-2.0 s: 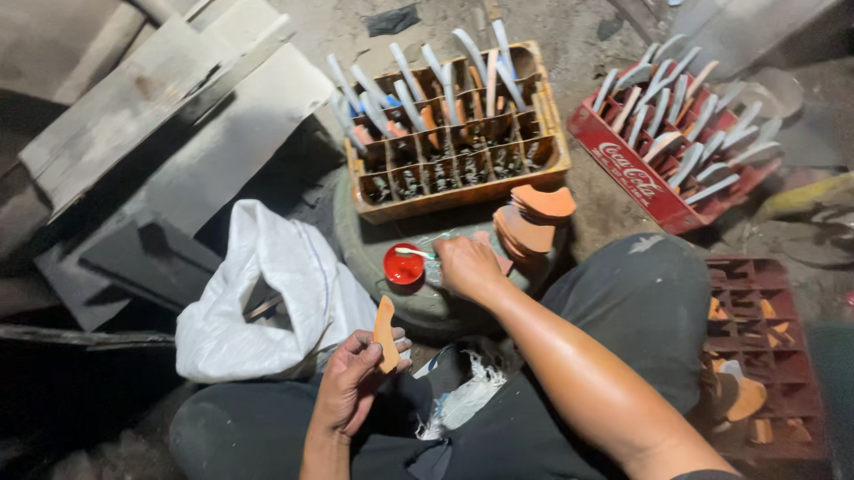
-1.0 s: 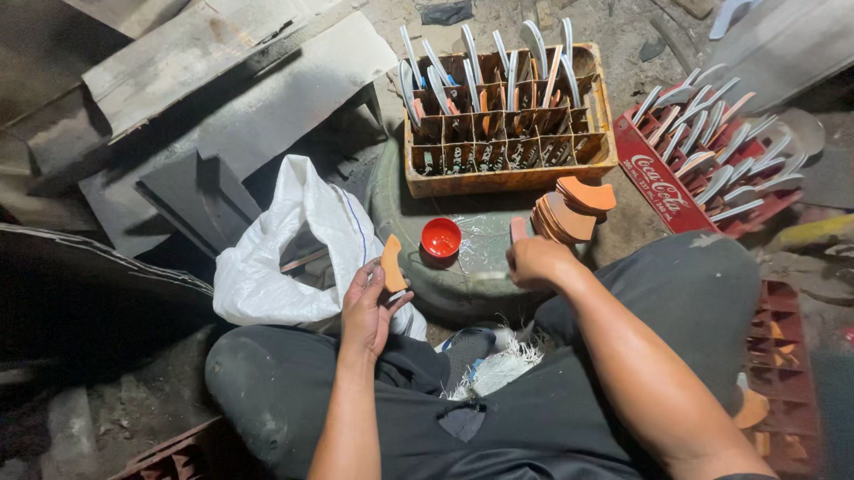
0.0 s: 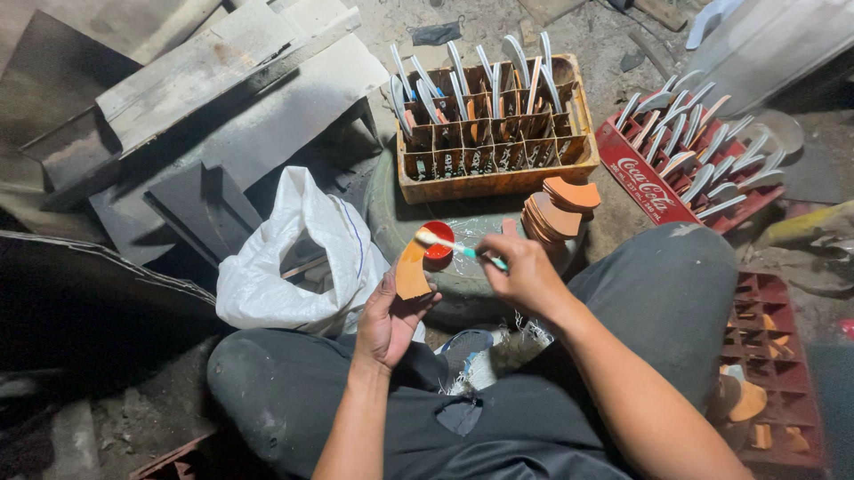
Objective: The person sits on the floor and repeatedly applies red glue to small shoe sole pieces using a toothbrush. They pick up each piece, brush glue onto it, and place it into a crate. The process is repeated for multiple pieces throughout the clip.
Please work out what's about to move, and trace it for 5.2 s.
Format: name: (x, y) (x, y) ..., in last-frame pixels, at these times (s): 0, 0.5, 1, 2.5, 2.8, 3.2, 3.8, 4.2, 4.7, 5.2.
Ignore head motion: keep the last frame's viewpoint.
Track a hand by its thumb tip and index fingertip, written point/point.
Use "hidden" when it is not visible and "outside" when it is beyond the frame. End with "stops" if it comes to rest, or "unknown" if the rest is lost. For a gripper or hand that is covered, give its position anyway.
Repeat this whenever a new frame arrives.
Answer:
white and green toothbrush: (460, 248) (471, 244) (477, 236) (481, 229) (445, 241) (470, 236) (450, 257) (462, 258) (460, 259) (467, 253)
orange curved sole piece: (411, 269) (409, 266) (409, 267) (398, 261) (404, 270) (441, 274) (417, 278) (418, 274) (427, 278) (433, 279)
left hand: (387, 277)/(409, 260) (385, 279)/(408, 259) (382, 281)/(404, 260) (379, 278)/(398, 259) (410, 291)/(408, 259) (428, 306)/(389, 252) (414, 304)/(405, 287) (416, 298)/(405, 289) (422, 301)/(412, 294) (426, 306)/(415, 299)
right hand: (484, 261)/(479, 253) (487, 254)/(486, 245) (496, 249)/(495, 241) (500, 246)/(501, 239) (449, 278)/(441, 281) (472, 268)/(477, 274) (469, 268)/(467, 257) (488, 267)/(484, 259) (487, 269)/(483, 257) (486, 262)/(486, 255)

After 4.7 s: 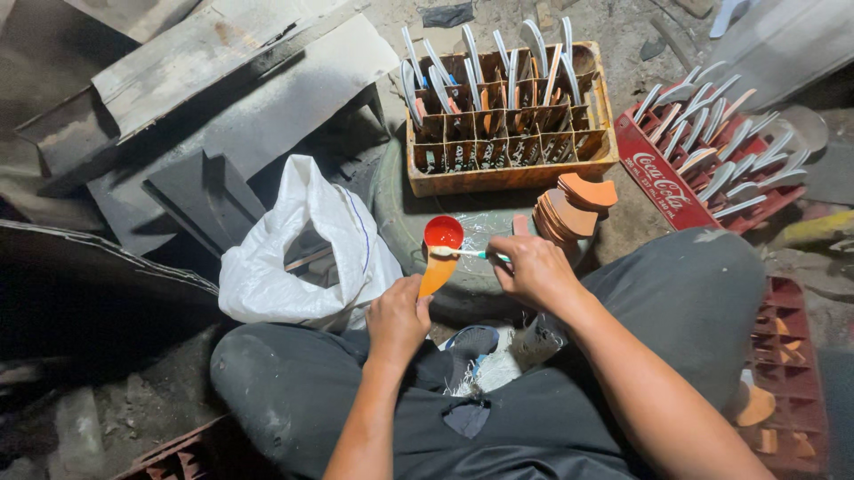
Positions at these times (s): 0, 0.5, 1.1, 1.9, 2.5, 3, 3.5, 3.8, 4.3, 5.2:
white and green toothbrush: (471, 253) (478, 247) (474, 238) (481, 242) (511, 196) (705, 71) (738, 44) (747, 37) (743, 28) (736, 26)
orange curved sole piece: (436, 272) (442, 272) (443, 273) (433, 267) (443, 268) (485, 169) hidden hidden hidden hidden
left hand: (430, 295)/(420, 288) (434, 300)/(422, 293) (435, 299)/(425, 288) (431, 295)/(422, 281) (434, 298)/(427, 275) (463, 203)/(465, 164) (568, 76)/(562, 76) (583, 84)/(578, 75) (581, 95)/(579, 68) (588, 92)/(590, 75)
right hand: (498, 266)/(494, 252) (498, 258)/(497, 250) (495, 250)/(495, 244) (498, 254)/(499, 247) (530, 207)/(531, 201) (704, 101)/(702, 98) (738, 82)/(731, 84) (746, 74)/(735, 76) (744, 68)/(728, 69) (738, 68)/(725, 68)

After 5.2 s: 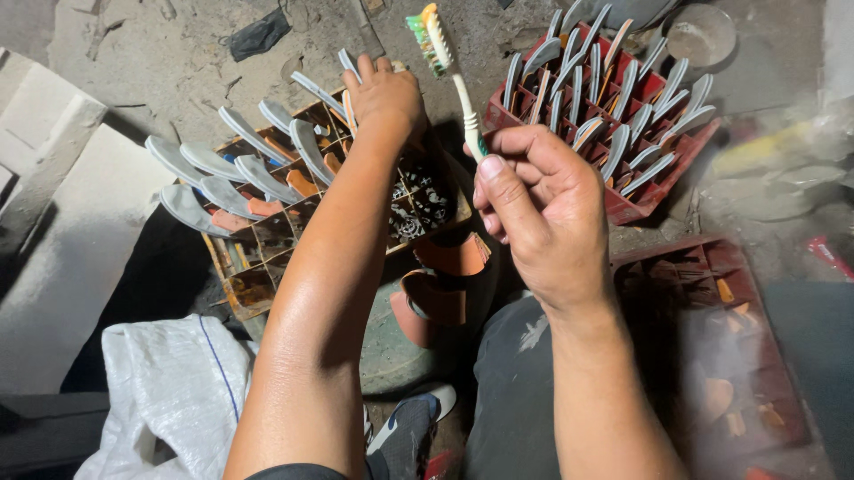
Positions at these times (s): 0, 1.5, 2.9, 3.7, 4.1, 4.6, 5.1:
white and green toothbrush: (463, 96) (371, 191) (334, 357) (355, 365) (307, 434) (301, 418) (289, 432)
pink curved sole piece: (407, 319) (398, 309) (243, 438) (249, 434) (255, 435) (260, 450) (258, 461)
left hand: (404, 116)/(402, 89) (416, 314)/(394, 309) (230, 437)/(238, 427) (231, 431)/(243, 416) (230, 430)/(245, 414) (227, 445)/(248, 433) (223, 449)/(248, 441)
right hand: (486, 162)/(476, 155) (400, 224)/(401, 214) (357, 357)/(347, 350) (379, 369)/(382, 359) (344, 453)/(340, 444) (332, 427)/(324, 415) (324, 442)/(311, 431)

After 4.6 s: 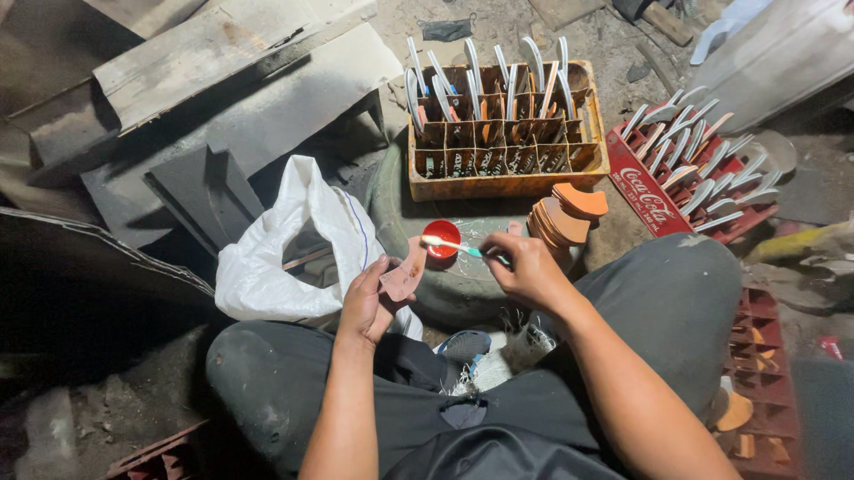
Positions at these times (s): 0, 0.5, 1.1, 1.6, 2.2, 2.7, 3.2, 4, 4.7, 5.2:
white and green toothbrush: (466, 248) (468, 244) (464, 249) (472, 239) (455, 264) (487, 220) (455, 241) (486, 220) (467, 228) (460, 243)
pink curved sole piece: (407, 272) (410, 275) (412, 277) (408, 272) (405, 270) (414, 275) (400, 263) (445, 281) (400, 245) (393, 245)
left hand: (380, 260)/(395, 261) (384, 258)/(399, 263) (385, 261)/(399, 268) (377, 257)/(393, 264) (377, 255)/(393, 262) (392, 263)/(405, 264) (392, 273)/(389, 244) (418, 290)/(431, 290) (384, 266)/(400, 254) (382, 263)/(391, 246)
right hand: (488, 262)/(483, 252) (494, 259)/(485, 250) (490, 258)/(483, 247) (500, 252)/(494, 241) (488, 274)/(480, 260) (506, 237)/(504, 228) (442, 274)/(445, 289) (484, 256)/(476, 257) (488, 244)/(484, 233) (480, 252)/(467, 239)

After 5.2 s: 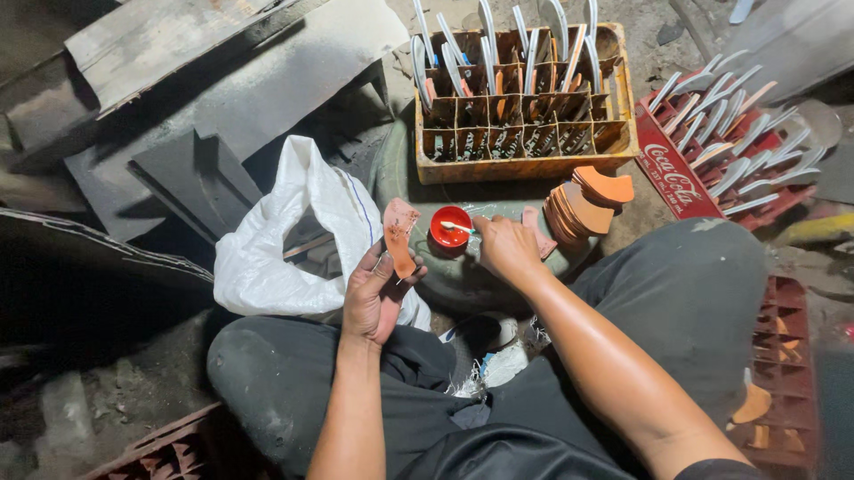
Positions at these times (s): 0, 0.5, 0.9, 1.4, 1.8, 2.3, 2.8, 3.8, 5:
white and green toothbrush: (470, 231) (483, 230) (488, 276) (474, 219) (471, 222) (454, 246) (454, 239) (442, 245) (530, 186)
pink curved sole piece: (399, 237) (401, 236) (403, 245) (411, 239) (407, 236) (414, 234) (420, 241) (409, 236) (392, 238)
left hand: (387, 257)/(396, 237) (390, 253)/(396, 235) (396, 253)/(398, 240) (394, 256)/(409, 244) (391, 254)/(408, 241) (397, 255)/(412, 244) (404, 258)/(419, 246) (394, 257)/(406, 242) (378, 260)/(390, 240)
right hand: (491, 240)/(477, 226) (506, 235)/(501, 229) (513, 272)/(505, 263) (500, 236)/(492, 220) (496, 243)/(486, 228) (490, 254)/(480, 234) (483, 252)/(473, 233) (471, 256)/(464, 241) (552, 203)/(550, 191)

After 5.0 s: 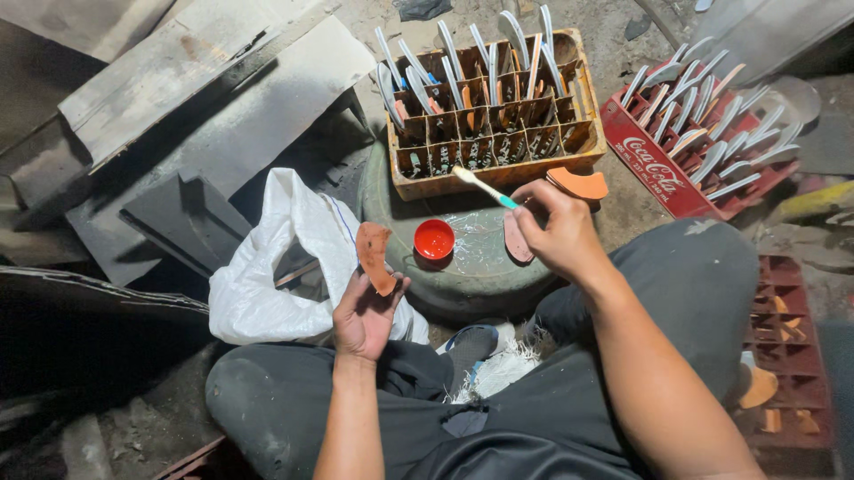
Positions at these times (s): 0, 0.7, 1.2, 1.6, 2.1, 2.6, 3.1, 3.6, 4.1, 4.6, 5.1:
white and green toothbrush: (496, 195) (638, 68) (586, 60) (586, 49) (573, 50) (570, 58) (578, 91) (572, 116) (546, 118) (542, 120) (551, 120)
pink curved sole piece: (374, 257) (308, 215) (406, 130) (401, 116) (401, 119) (404, 143) stops
left hand: (362, 279)/(373, 259) (296, 235)/(300, 217) (396, 142)/(395, 134) (396, 145)/(399, 140) (399, 152)/(398, 149) (418, 174)/(424, 156) (464, 355)/(465, 332) (310, 258)/(289, 238) (306, 260)/(287, 226) (318, 249)/(286, 224) (295, 269)/(290, 246)
right hand: (519, 208)/(516, 197) (638, 98)/(643, 86) (601, 89)/(600, 81) (601, 80)/(602, 72) (590, 80)/(589, 71) (588, 88)/(587, 78) (600, 118)/(596, 111) (590, 139)/(592, 126) (562, 137)/(564, 122) (560, 138)/(560, 123) (569, 140)/(569, 125)

